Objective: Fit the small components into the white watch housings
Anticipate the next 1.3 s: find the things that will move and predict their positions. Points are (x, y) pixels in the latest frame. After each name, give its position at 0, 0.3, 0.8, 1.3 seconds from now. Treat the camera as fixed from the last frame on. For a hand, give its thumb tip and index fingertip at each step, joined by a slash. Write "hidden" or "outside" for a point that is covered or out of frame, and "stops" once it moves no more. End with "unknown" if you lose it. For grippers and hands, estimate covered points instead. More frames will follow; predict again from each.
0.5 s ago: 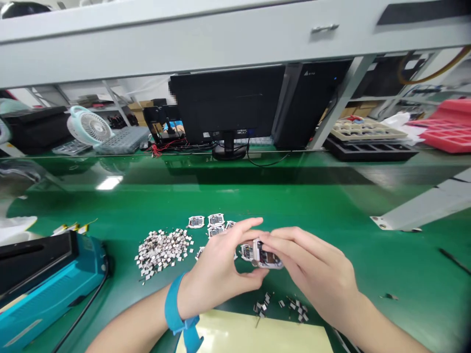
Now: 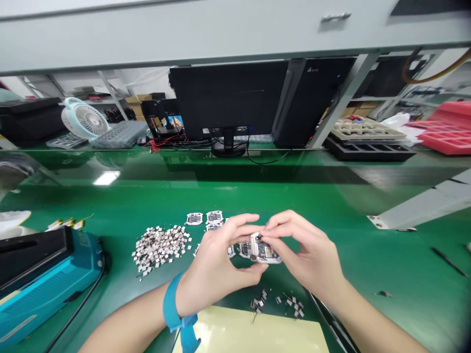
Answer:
white watch housing: (265, 249) (268, 253) (271, 263) (270, 272)
left hand: (260, 266)/(260, 221) (267, 273)/(265, 226) (267, 286)/(268, 230) (263, 292)/(266, 235)
right hand: (269, 236)/(267, 242) (275, 244)/(275, 252) (280, 256)/(283, 269) (279, 259)/(274, 268)

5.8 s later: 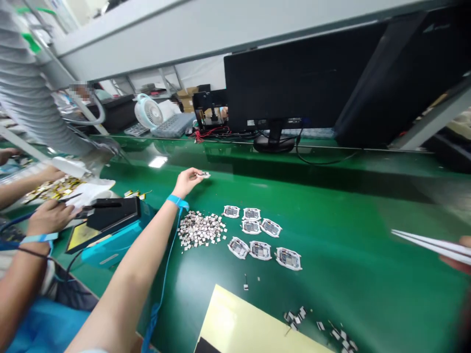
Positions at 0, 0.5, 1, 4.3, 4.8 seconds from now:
white watch housing: (204, 175) (186, 174) (167, 174) stops
white watch housing: (231, 211) (231, 211) (259, 218) (212, 182) (219, 180)
left hand: (207, 174)/(207, 172) (211, 179)/(211, 173) (257, 226)/(257, 190) (219, 178)/(219, 173) (256, 224)/(262, 217)

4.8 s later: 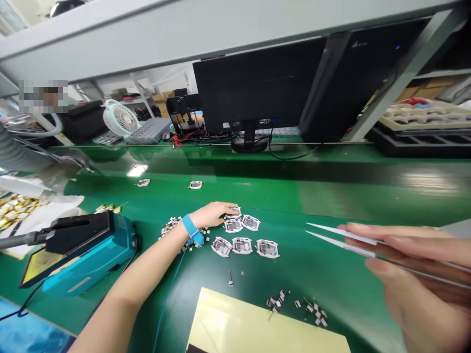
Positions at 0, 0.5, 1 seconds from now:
white watch housing: (233, 212) (232, 204) (273, 251)
left hand: (236, 221)/(241, 214) (236, 213)/(236, 190) (274, 272)/(264, 210)

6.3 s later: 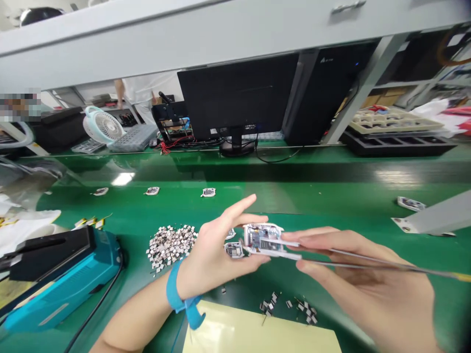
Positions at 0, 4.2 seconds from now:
white watch housing: (263, 239) (249, 198)
metal tweezers: (353, 260) (427, 226)
left hand: (265, 255)/(257, 196) (260, 260)/(269, 235)
right hand: (296, 260)/(301, 247) (362, 226)/(380, 210)

